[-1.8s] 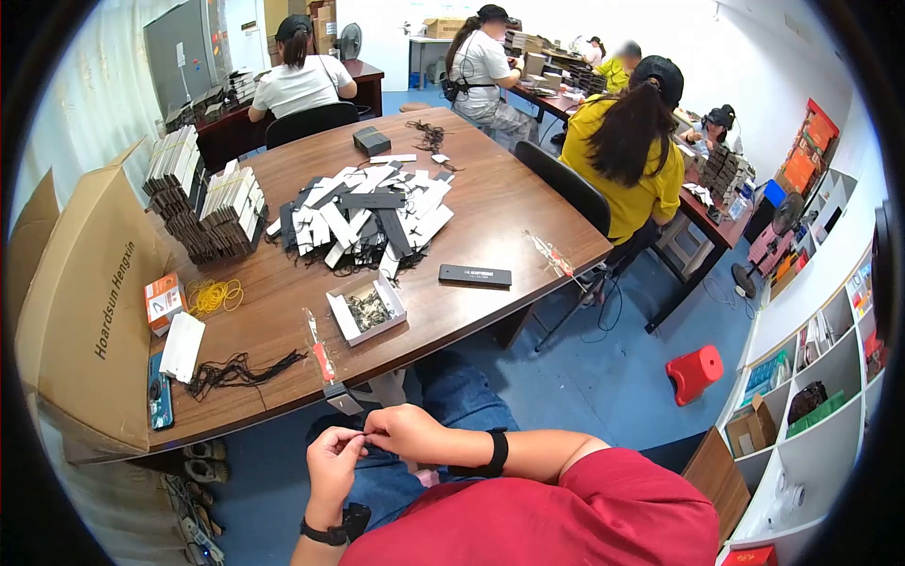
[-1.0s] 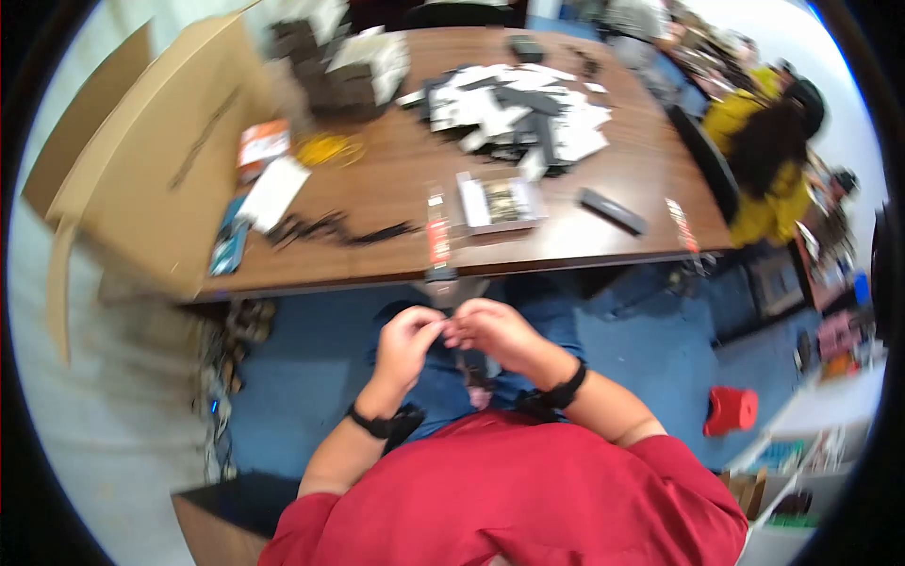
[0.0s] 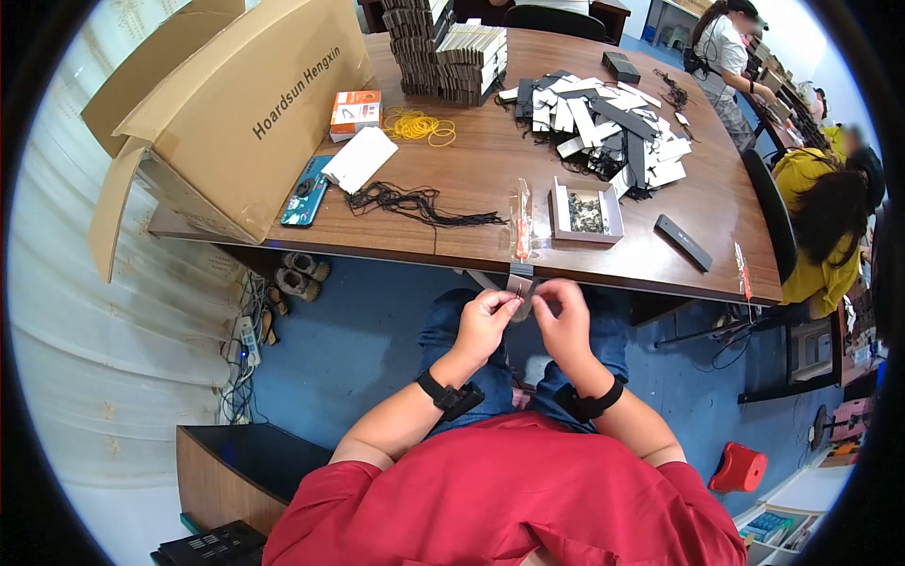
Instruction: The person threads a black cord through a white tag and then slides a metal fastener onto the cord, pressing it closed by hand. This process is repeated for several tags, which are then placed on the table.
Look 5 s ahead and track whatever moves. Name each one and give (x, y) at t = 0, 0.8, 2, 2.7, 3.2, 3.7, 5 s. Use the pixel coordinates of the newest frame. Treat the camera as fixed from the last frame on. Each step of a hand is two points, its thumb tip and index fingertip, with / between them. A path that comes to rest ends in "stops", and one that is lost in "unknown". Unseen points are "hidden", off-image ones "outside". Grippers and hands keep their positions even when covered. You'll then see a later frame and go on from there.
white paper tag: (516, 290) (507, 291) (504, 322) (509, 356) (505, 343) (530, 372) hidden
black cord: (525, 297) (517, 293) (516, 303) (520, 329) (523, 346) (553, 349) hidden
left hand: (516, 302)/(519, 298) (511, 305)/(514, 303) (495, 318)/(501, 319) (503, 339)/(513, 338) (504, 355)/(508, 336) (543, 378)/(548, 370) (399, 255)/(398, 244)
right hand: (535, 299)/(543, 291) (525, 296)/(529, 287) (539, 284)/(534, 293) (515, 361)/(509, 334) (535, 349)/(531, 350) (574, 329)/(579, 328) (653, 206)/(672, 175)

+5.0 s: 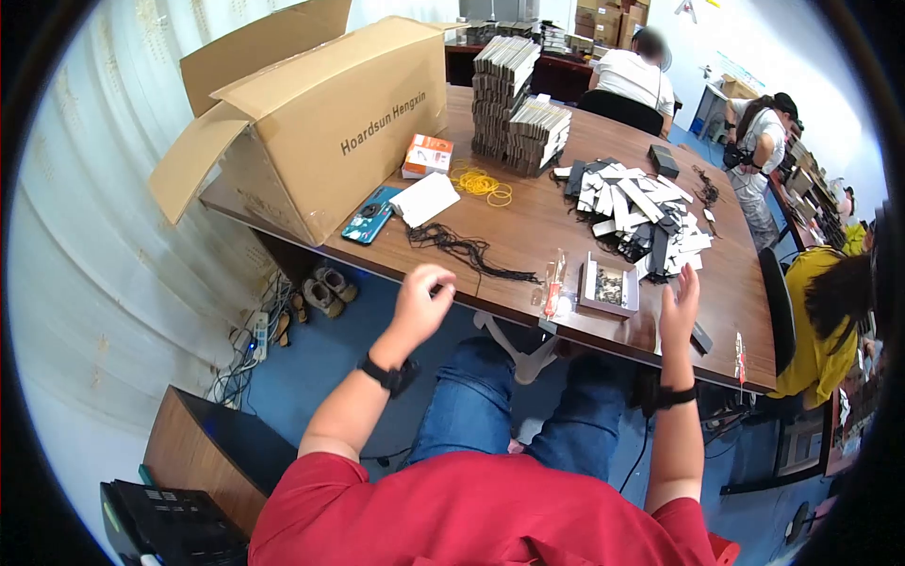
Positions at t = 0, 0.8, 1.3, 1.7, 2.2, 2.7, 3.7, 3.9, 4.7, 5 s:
white paper tag: hidden hidden hidden hidden hidden hidden (422, 196) (421, 195) (525, 375) (536, 363)
black cord: hidden (483, 220) (509, 306) (533, 390) (524, 387) (521, 380) (539, 418) stops
left hand: (448, 289)/(449, 280) (471, 201)/(471, 200) (436, 167)/(436, 165) (527, 388)/(528, 385) (519, 391)/(519, 384) (490, 364)/(490, 364) (410, 213)/(401, 215) (401, 206)/(398, 205) (522, 349)/(529, 334) (537, 340)/(547, 334)
right hand: (667, 288)/(688, 263) (642, 321)/(654, 300) (642, 328)/(650, 313) (534, 400)/(527, 387) (520, 394)/(513, 389) (563, 369)/(555, 374) (547, 420)/(545, 417) stops

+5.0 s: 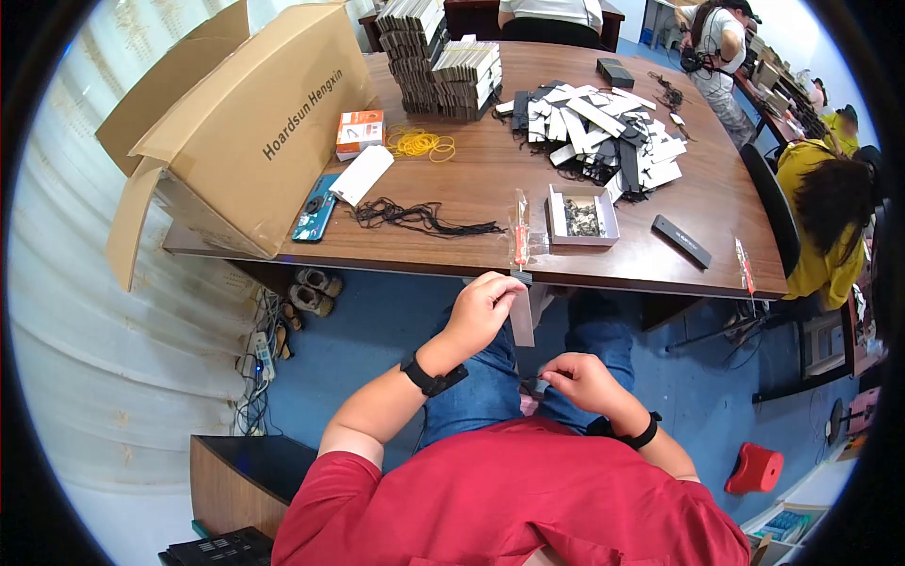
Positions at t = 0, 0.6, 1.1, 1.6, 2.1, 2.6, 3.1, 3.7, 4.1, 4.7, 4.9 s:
white paper tag: (522, 317) (514, 313) (516, 292) stops
black cord: (533, 379) (527, 379) (527, 377) (550, 357) (543, 379) (537, 352) (491, 309) (515, 324) (514, 315) (515, 325) (516, 308)
left hand: (511, 296)/(520, 287) (511, 295)/(521, 288) (505, 283)/(501, 273) (549, 363)/(549, 350) (535, 377)/(535, 377) (538, 341)/(537, 342) (403, 282)/(406, 282) (502, 319)/(505, 319) (502, 311)/(505, 311) (496, 304)/(495, 304) (496, 300)/(497, 299)
right hand: (547, 376)/(545, 375) (539, 381)/(539, 379) (539, 380)/(539, 377) (553, 366)/(552, 359) (557, 375)/(560, 369) (521, 381)/(506, 366) (574, 331)/(568, 333) (529, 332)/(527, 327) (527, 313)/(521, 314) (538, 335)/(540, 335) (539, 316)/(543, 316)

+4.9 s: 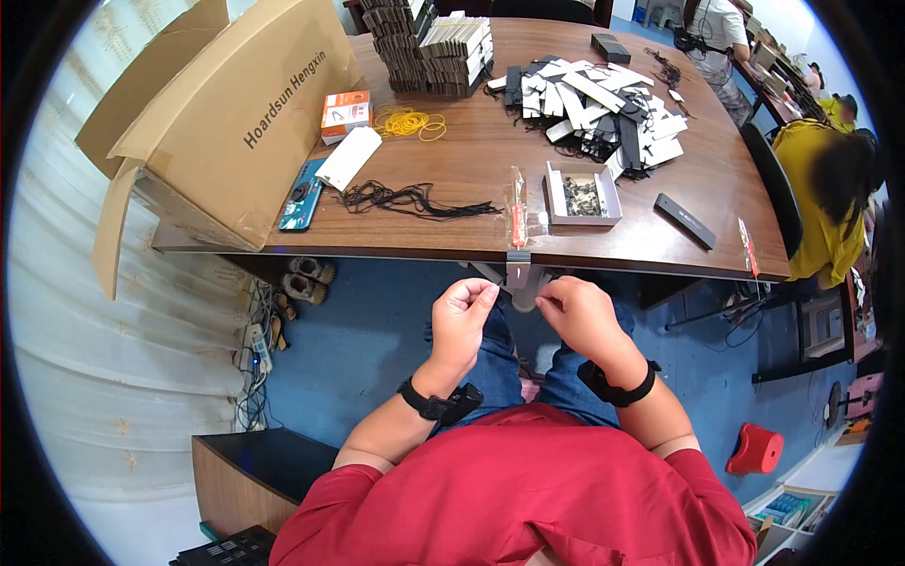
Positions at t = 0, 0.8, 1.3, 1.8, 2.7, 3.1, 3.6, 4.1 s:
black cord: (516, 294) (531, 312) (529, 300) (528, 299) (534, 298) (536, 294) (529, 301) (493, 311)
small metal fastener: hidden hidden (578, 189) (592, 191) (542, 291) (540, 290) (529, 299) hidden
left hand: (495, 286)/(495, 285) (525, 306)/(528, 306) (524, 300)/(528, 299) (524, 297)/(525, 294) (527, 301)/(528, 297) (527, 303)/(527, 295) (525, 302)/(527, 300) (461, 251)/(466, 249)
right hand: (541, 302)/(545, 302) (576, 204)/(577, 196) (587, 189)/(584, 186) (596, 188)/(598, 186) (551, 287)/(547, 294) (538, 294)/(535, 299) (536, 301)/(538, 297) (515, 337)/(511, 346)

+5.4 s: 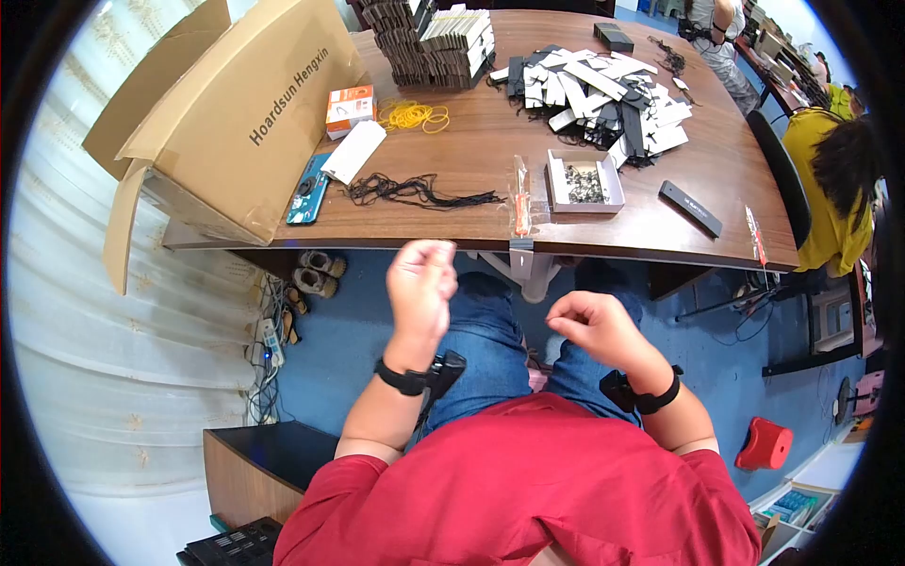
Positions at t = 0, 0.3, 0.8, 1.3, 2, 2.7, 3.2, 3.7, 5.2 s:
black cord: (502, 290) (523, 299) (548, 284) (549, 274) (541, 280) (544, 288) stops
left hand: (441, 248)/(446, 249) (521, 270)/(523, 272) (545, 287)/(542, 289) (539, 281)/(539, 282) (535, 276)/(538, 276) (545, 287)/(543, 291) (542, 294)/(538, 295) (550, 292)/(546, 289) (552, 297)/(551, 287)
right hand: (555, 324)/(551, 323) (540, 299)/(535, 281) (557, 289)/(555, 270) (569, 273)/(562, 262) (550, 283)/(549, 275) (550, 284)/(550, 279) (550, 288)/(552, 284) (555, 278)/(552, 279) (561, 289)/(562, 283)

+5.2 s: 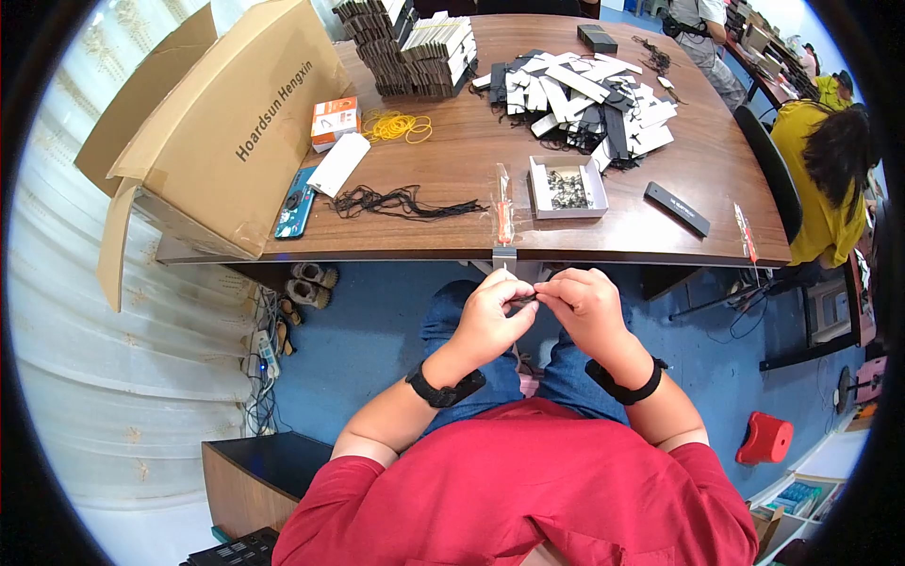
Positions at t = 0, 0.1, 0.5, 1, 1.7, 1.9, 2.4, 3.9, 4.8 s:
left hand: (535, 305)/(534, 295) (534, 307)/(532, 298) (533, 308)/(537, 305) (529, 302)/(528, 299) (523, 291)/(528, 291) (520, 287)/(526, 286) (528, 292)/(534, 290) (533, 298)/(536, 293) (525, 292)/(526, 292)
right hand: (543, 297)/(544, 291) (544, 301)/(546, 296) (544, 304)/(541, 315) (536, 297)/(540, 304) (540, 294)/(541, 285) (538, 298)/(538, 285) (543, 300)/(548, 295) (556, 312)/(556, 285) (566, 298)/(564, 278)

